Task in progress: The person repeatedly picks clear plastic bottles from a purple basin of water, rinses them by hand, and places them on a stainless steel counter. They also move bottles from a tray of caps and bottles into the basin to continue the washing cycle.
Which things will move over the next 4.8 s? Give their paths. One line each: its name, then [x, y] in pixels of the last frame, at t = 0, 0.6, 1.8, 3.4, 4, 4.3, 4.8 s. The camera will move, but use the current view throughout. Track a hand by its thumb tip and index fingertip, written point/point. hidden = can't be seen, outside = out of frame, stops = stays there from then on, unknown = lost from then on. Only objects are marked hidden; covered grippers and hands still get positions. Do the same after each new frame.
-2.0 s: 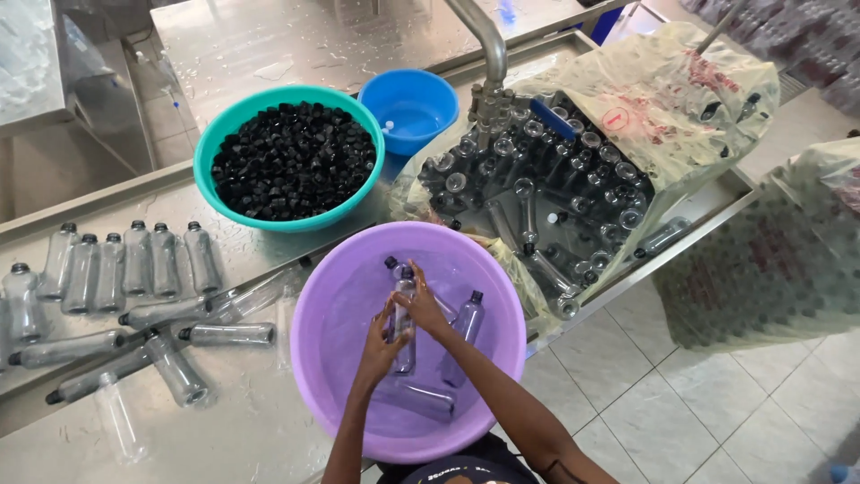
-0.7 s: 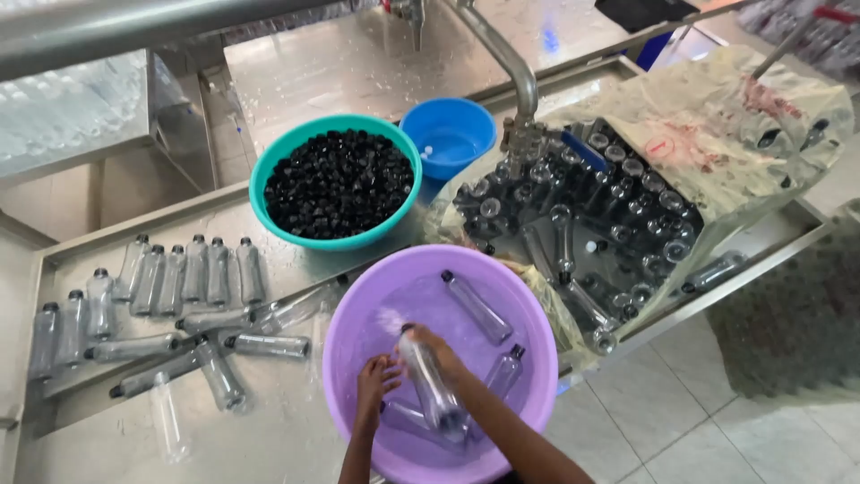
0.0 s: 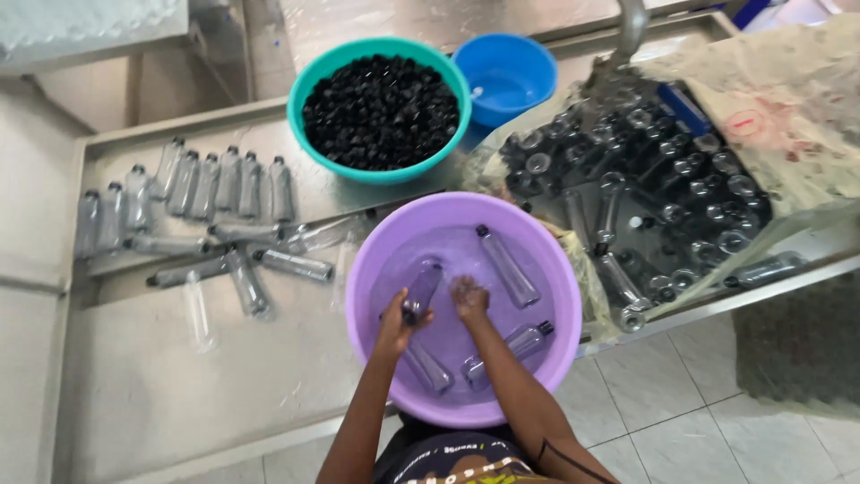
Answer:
clear plastic bottle with black neck: [421, 292] [425, 269] [442, 275] [437, 269] [273, 281] [228, 259] [258, 263]
clear plastic bottle with black neck: [508, 266] [508, 266] [508, 266] [508, 266] [473, 308] [456, 285] [436, 269]
left hand: [407, 287]/[412, 297] [427, 270]/[431, 274] [445, 273]/[449, 287] [431, 273]/[443, 269] [243, 279]/[278, 276] [245, 250]/[217, 264] [373, 270]/[368, 254]
right hand: [477, 277]/[468, 271] [424, 276]/[435, 264] [467, 266]/[457, 264] [454, 266]/[447, 264] [479, 305]/[522, 275] [457, 287]/[491, 273] [438, 256]/[439, 237]

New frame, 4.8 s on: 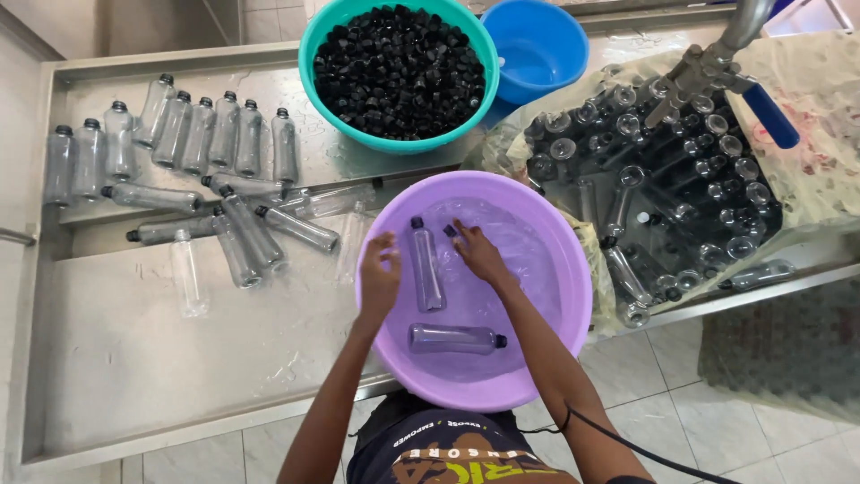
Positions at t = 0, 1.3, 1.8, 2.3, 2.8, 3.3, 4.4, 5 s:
clear plastic bottle with black neck: [426, 265] [447, 282] [445, 281] [445, 272] [450, 289] [454, 280] stops
clear plastic bottle with black neck: [469, 259] [468, 285] [467, 285] [471, 274] [508, 288] [505, 280] [473, 276] [479, 276]
left hand: [393, 251]/[389, 234] [450, 248]/[427, 231] [450, 249]/[429, 228] [446, 236]/[423, 212] [449, 238]/[459, 257] [446, 242]/[457, 255] [459, 258]/[431, 230] [466, 265]/[446, 235]
right hand: [453, 239]/[455, 219] [448, 258]/[462, 228] [448, 255]/[463, 230] [468, 237]/[482, 215] [505, 243]/[490, 241] [510, 247]/[498, 249] [463, 252]/[490, 225] [465, 252]/[488, 225]

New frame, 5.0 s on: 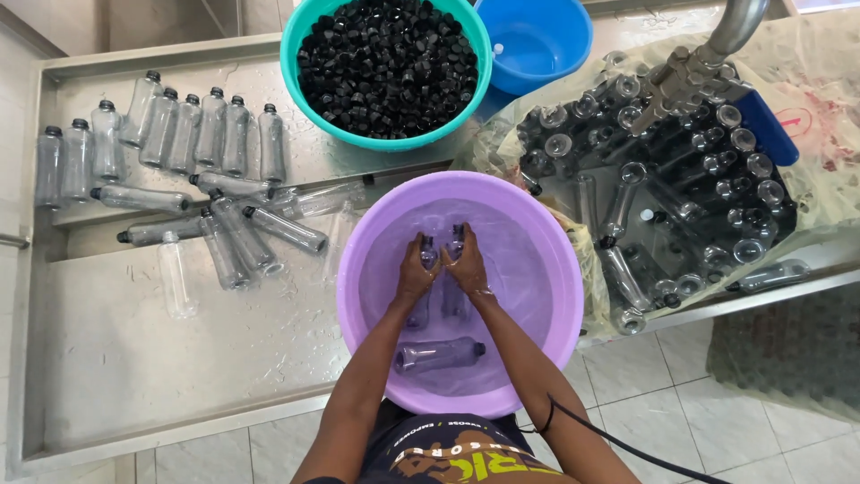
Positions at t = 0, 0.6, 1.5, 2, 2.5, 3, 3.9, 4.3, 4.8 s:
clear plastic bottle with black neck: [421, 282] [422, 286] [425, 286] [424, 297] [428, 291] [434, 274] [436, 286] [452, 270] [453, 269]
clear plastic bottle with black neck: [456, 273] [454, 275] [459, 289] [494, 333] [508, 343] [497, 314] [480, 281] stops
left hand: [443, 261]/[423, 230] [444, 260]/[425, 232] [449, 259]/[428, 226] [439, 254]/[449, 265] [436, 248]/[447, 263] [435, 244]/[448, 259] [444, 259]/[444, 260] [451, 233]/[463, 243] [454, 233]/[434, 235]
right hand: [442, 249]/[466, 220] [444, 250]/[468, 223] [447, 249]/[473, 215] [478, 261]/[478, 261] [484, 257]/[469, 261] [486, 245]/[474, 251] [510, 255]/[505, 255] [466, 264]/[456, 260] [469, 274]/[465, 281]

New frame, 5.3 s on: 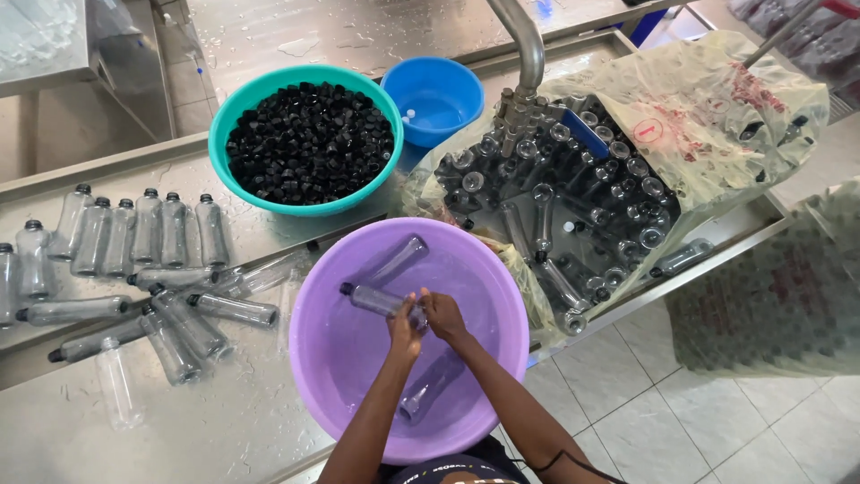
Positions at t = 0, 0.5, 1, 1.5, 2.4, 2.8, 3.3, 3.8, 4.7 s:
clear plastic bottle with black neck: [383, 304] [374, 314] [376, 311] [385, 323] [402, 344] [388, 351] [368, 329] [272, 334] [211, 279]
clear plastic bottle with black neck: [390, 266] [390, 266] [390, 266] [390, 266] [390, 266] [390, 266] [390, 266] [419, 294] [411, 303]
left hand: [416, 294]/[398, 304] [415, 296]/[409, 301] [413, 300]/[398, 306] [403, 303]/[407, 332] [429, 336]/[426, 346] [411, 316]/[391, 317] [394, 289]/[401, 295] [320, 288]/[352, 297] [233, 281]/[204, 290]
right hand: [424, 292]/[422, 310] [433, 295]/[426, 294] [409, 313]/[410, 300] [437, 287]/[422, 286] [413, 281]/[405, 293] [414, 288]/[407, 290] [407, 274]/[392, 283] [442, 285]/[458, 256] [417, 291]/[438, 277]

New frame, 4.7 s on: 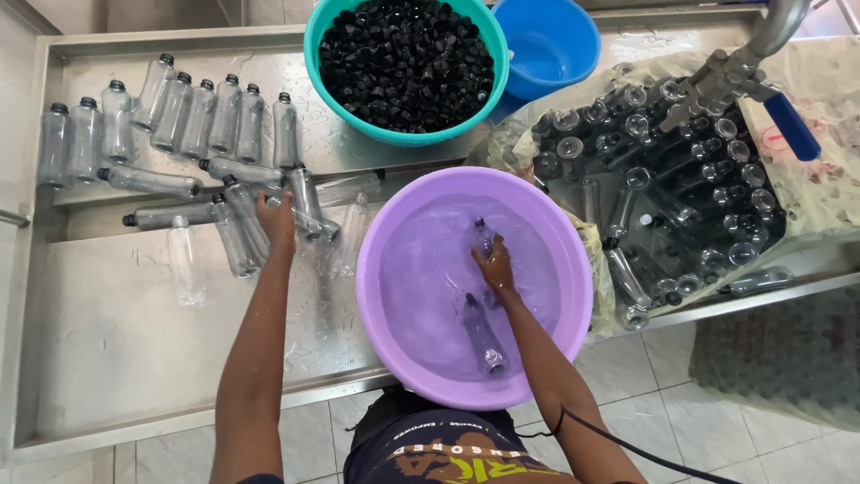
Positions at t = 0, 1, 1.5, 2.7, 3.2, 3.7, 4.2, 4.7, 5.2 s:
clear plastic bottle with black neck: [489, 261] [507, 260] [476, 272] [442, 254] [459, 250] [442, 259] [446, 251] [487, 283] [463, 262]
left hand: [293, 191]/[263, 193] [432, 279]/[425, 268] [428, 276]/[426, 268] [434, 233]/[442, 246] [445, 229]/[455, 236] [461, 259]/[454, 269] [450, 237]/[466, 245] [490, 267]/[487, 279] [467, 250]/[462, 264]
right hand: [470, 246]/[493, 236] [498, 221]/[523, 192] [465, 264]/[468, 245] [489, 229]/[479, 223] [445, 250]/[443, 229] [496, 257]/[486, 258] [464, 260]/[465, 244] [484, 221]/[480, 217] [503, 245]/[490, 232]

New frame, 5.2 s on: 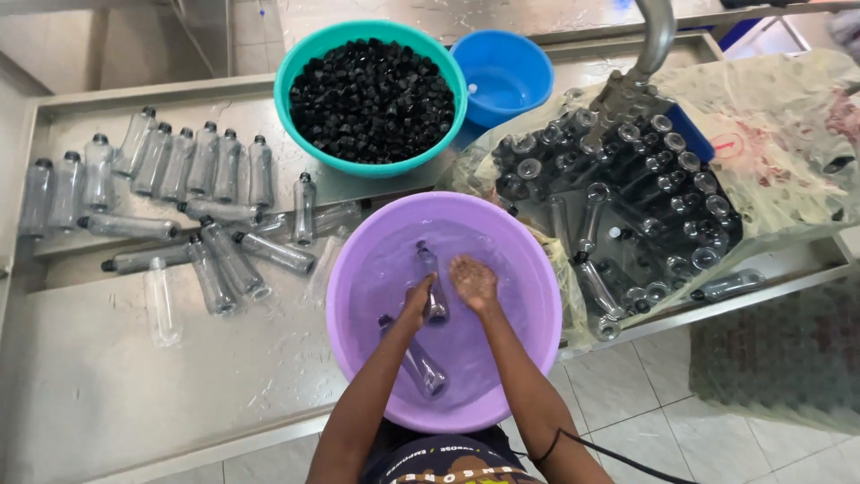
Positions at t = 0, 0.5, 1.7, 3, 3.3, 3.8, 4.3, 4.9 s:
clear plastic bottle with black neck: [431, 282] [440, 275] [385, 251] [173, 239] [175, 279] stops
clear plastic bottle with black neck: [415, 358] [415, 358] [350, 307] [410, 290] [409, 280] [452, 297] [476, 304] [468, 305]
left hand: [440, 272]/[438, 287] [443, 262]/[451, 271] [397, 232]/[426, 253] [218, 232]/[189, 226] [329, 271]/[313, 244] [347, 282]/[337, 255] stops
right hand: [477, 265]/[465, 254] [475, 262]/[463, 273] [371, 303]/[380, 277] [431, 271]/[456, 248] [429, 264]/[453, 231] [469, 262]/[467, 259] [465, 265]/[459, 259] [460, 271]/[460, 269]

